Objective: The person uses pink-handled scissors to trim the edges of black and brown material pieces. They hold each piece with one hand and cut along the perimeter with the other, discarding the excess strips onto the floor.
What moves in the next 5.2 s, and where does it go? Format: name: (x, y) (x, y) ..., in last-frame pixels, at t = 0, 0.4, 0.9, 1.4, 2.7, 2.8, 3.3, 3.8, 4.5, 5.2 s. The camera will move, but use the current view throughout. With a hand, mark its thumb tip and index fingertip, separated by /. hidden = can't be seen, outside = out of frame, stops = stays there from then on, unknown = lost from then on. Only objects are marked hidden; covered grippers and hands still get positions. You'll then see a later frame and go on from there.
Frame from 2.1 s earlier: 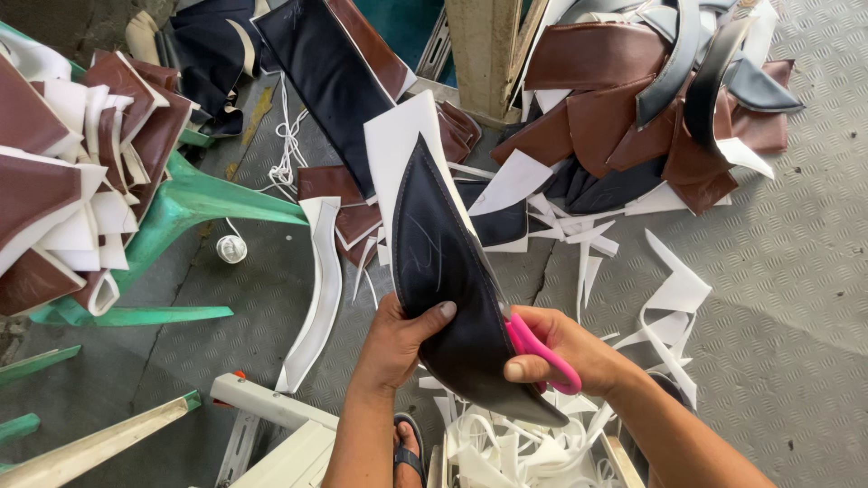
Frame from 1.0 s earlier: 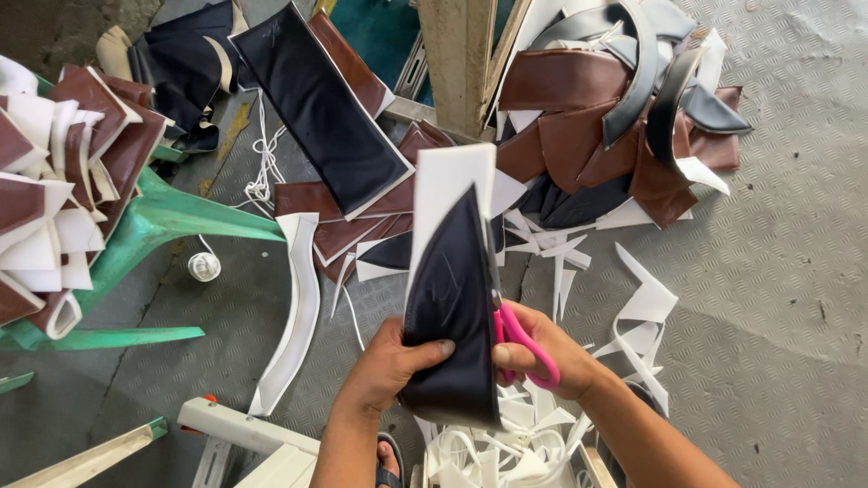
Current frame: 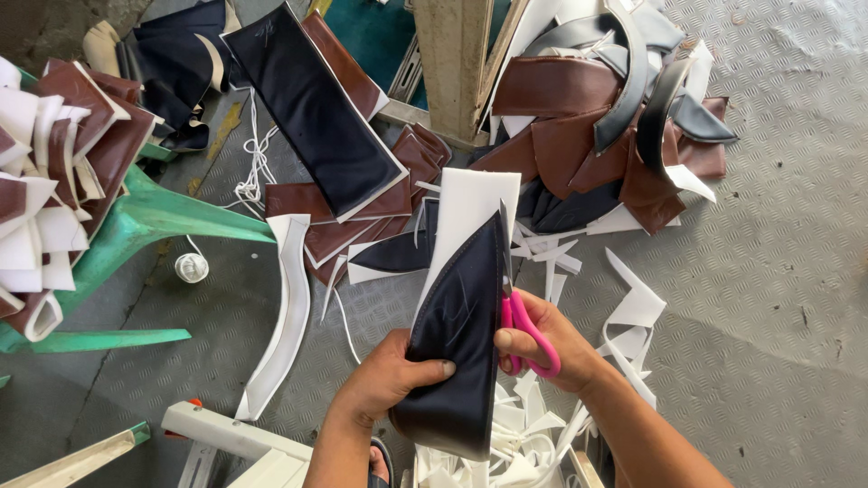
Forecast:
pink-handled scissors: (513, 305) (519, 297) (530, 288) (552, 283) (461, 417) (474, 398) (458, 386) (460, 363) (464, 350) (471, 343)
long leaf-shaped black leather piece with white backing: (458, 323) (461, 331) (468, 336) (473, 333) (351, 279) (339, 271) (367, 270) (394, 272) (396, 273) (414, 281)
left hand: (449, 369)/(452, 349) (449, 375)/(439, 350) (444, 379)/(431, 358) (435, 392)/(445, 374) (348, 279)/(331, 254) (333, 277)/(321, 253) (361, 272)/(351, 256) (411, 286)/(389, 265) (415, 287)/(394, 270) (427, 291)/(422, 275)
right hand: (498, 334)/(491, 321) (503, 329)/(494, 312) (510, 319)/(513, 312) (513, 321)/(514, 299) (476, 475)/(456, 452) (476, 470)/(466, 448) (467, 434)/(447, 412) (450, 410)/(446, 381) (451, 396)/(452, 375) (467, 390)/(453, 365)

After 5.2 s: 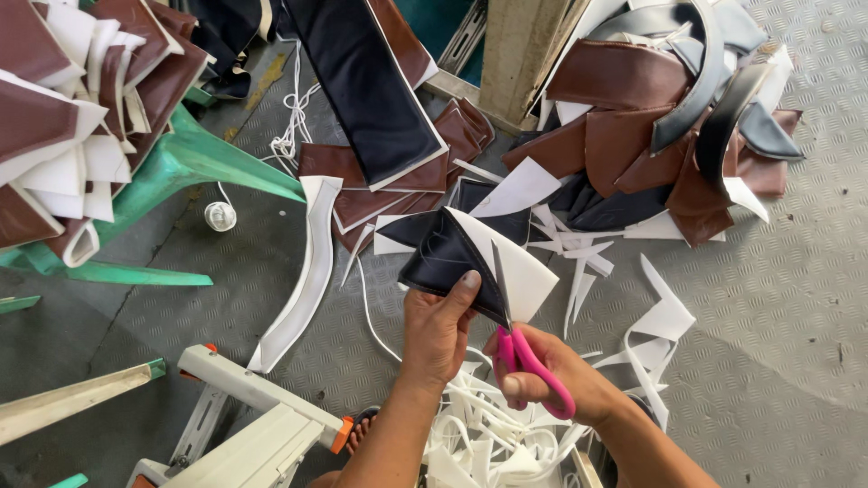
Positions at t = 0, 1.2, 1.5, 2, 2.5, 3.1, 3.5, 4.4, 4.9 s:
pink-handled scissors: (511, 336) (519, 335) (515, 349) (524, 348) (527, 339) (531, 334) (529, 355) (525, 345) (528, 335)
long leaf-shaped black leather piece with white backing: (461, 264) (466, 272) (444, 266) (443, 265) (453, 270) (460, 271) (458, 273) (454, 270) (460, 273)
left hand: (474, 276)/(470, 259) (488, 299)/(491, 269) (450, 269)/(449, 246) (472, 286)/(462, 256) (481, 303)/(477, 272) (488, 305)/(485, 276) (479, 300)/(474, 267) (478, 300)/(476, 269) (485, 308)/(483, 279)
right hand: (505, 383)/(487, 355) (511, 376)/(514, 367) (516, 393)/(501, 375) (520, 383)/(510, 370) (537, 383)/(511, 367) (540, 381)/(505, 355) (518, 391)/(483, 345) (516, 379)/(497, 361) (521, 369)/(506, 356)

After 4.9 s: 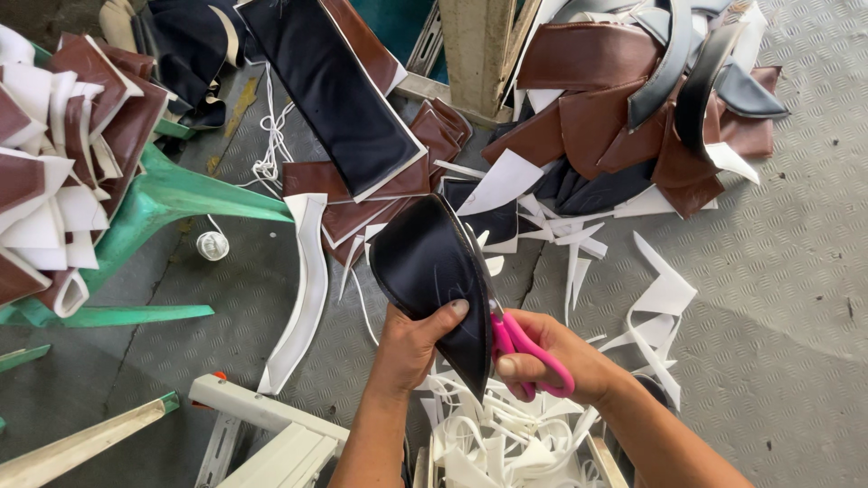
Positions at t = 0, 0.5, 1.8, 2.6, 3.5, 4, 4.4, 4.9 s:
pink-handled scissors: (505, 328) (512, 356) (513, 341) (520, 332) (524, 364) (505, 358) (513, 358) (513, 356)
long leaf-shaped black leather piece with white backing: (434, 274) (429, 297) (421, 281) (441, 279) (414, 285) (380, 270) (397, 275) (393, 279)
left hand: (462, 305)/(458, 277) (408, 283)/(421, 256) (439, 288)/(434, 266) (456, 300)/(454, 273) (398, 289)/(398, 262) (395, 285)/(390, 260) (398, 281)/(392, 258) (403, 282)/(400, 262)
right hand: (498, 364)/(488, 351) (526, 401)/(507, 386) (503, 375)/(491, 360) (507, 363)/(499, 352) (492, 399)/(467, 352) (516, 406)/(478, 381) (509, 398)/(478, 368) (501, 394)/(484, 371)

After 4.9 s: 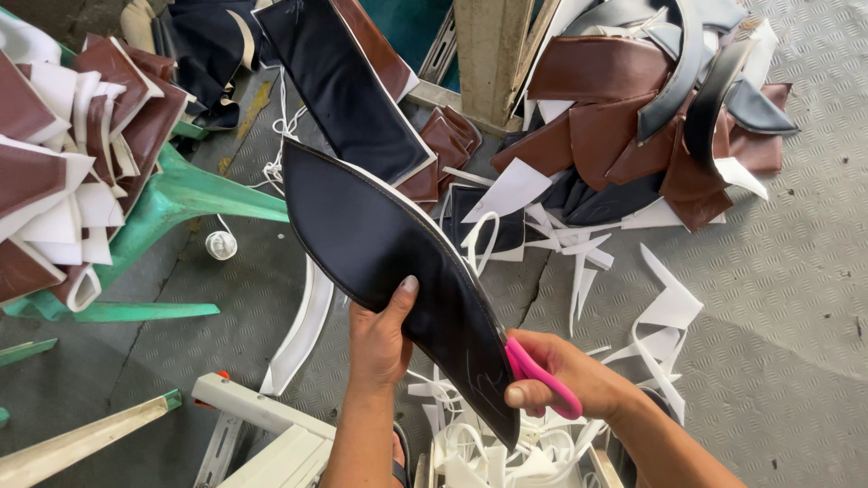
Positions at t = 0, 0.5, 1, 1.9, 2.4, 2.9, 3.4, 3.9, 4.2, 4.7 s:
pink-handled scissors: (522, 359) (524, 353) (532, 354) (534, 348) (539, 344) (525, 361) (527, 349) (534, 339) (534, 335) (537, 318)
long leaf-shaped black leather piece with white backing: (404, 278) (421, 279) (439, 287) (455, 277) (465, 279) (442, 297) (462, 297) (486, 305) (490, 299) (498, 309)
left hand: (413, 282)/(411, 261) (427, 288)/(425, 266) (443, 298)/(442, 273) (451, 301)/(453, 277) (456, 310)/(463, 286) (440, 296)/(442, 278) (458, 308)/(461, 290) (473, 312)/(462, 262) (474, 311)/(465, 263) (485, 330)/(484, 282)
right hand: (510, 396)/(492, 373) (516, 391)/(489, 369) (525, 384)/(484, 352) (511, 370)/(486, 346) (510, 362)/(490, 340) (513, 393)/(472, 349) (513, 380)/(478, 342) (515, 360)/(486, 330) (507, 356)/(491, 337) (515, 343)/(504, 329)

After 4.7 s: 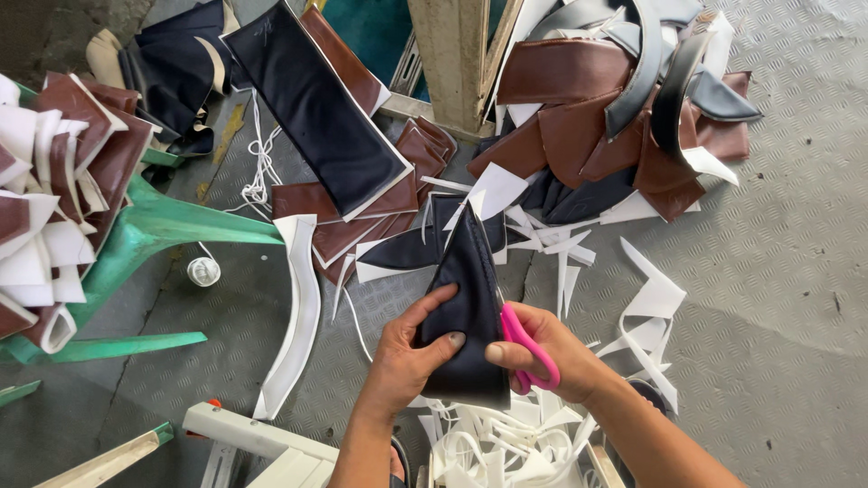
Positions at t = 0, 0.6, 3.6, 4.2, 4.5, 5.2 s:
pink-handled scissors: (511, 323) (511, 310) (674, 375) (549, 375) (584, 363) (525, 440)
long leaf-shaped black leather piece with white backing: (464, 319) (466, 334) (651, 123) stops
curved black leather strip with white backing: (302, 312) (302, 312) (336, 327) (424, 316) (481, 369) (371, 331)
left hand: (462, 339)/(458, 291) (459, 358)/(465, 309) (352, 330)/(342, 330) (412, 320)/(411, 303) (482, 370)/(486, 344) (389, 340)/(377, 315)
right hand: (490, 349)/(482, 336) (489, 341)/(496, 334) (610, 390)/(628, 361) (521, 428)/(525, 379) (554, 415)/(553, 383) outside/(503, 443)

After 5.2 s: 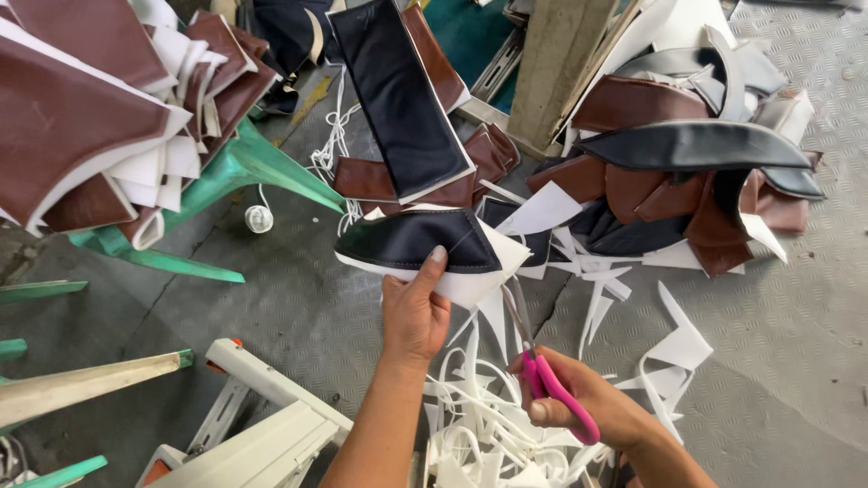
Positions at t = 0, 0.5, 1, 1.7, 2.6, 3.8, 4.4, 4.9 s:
pink-handled scissors: (533, 363) (541, 357) (541, 358) (544, 350) (546, 364) (537, 372) (540, 371) (553, 375)
curved black leather strip with white backing: (423, 248) (461, 264) (459, 266) (474, 276) (464, 290) (463, 301) (469, 289) (483, 302)
left hand: (439, 255)/(432, 235) (464, 276)/(456, 253) (463, 276)/(454, 252) (478, 287)/(473, 261) (469, 305)/(467, 265) (461, 308)/(467, 285) (485, 307)/(488, 292) (499, 317)/(501, 295)
right hand: (529, 405)/(510, 370) (531, 397)/(514, 368) (536, 400)/(517, 379) (537, 392)/(520, 371) (553, 404)/(524, 386) (526, 414)/(522, 393) (524, 409)/(510, 385) (531, 401)/(509, 373)

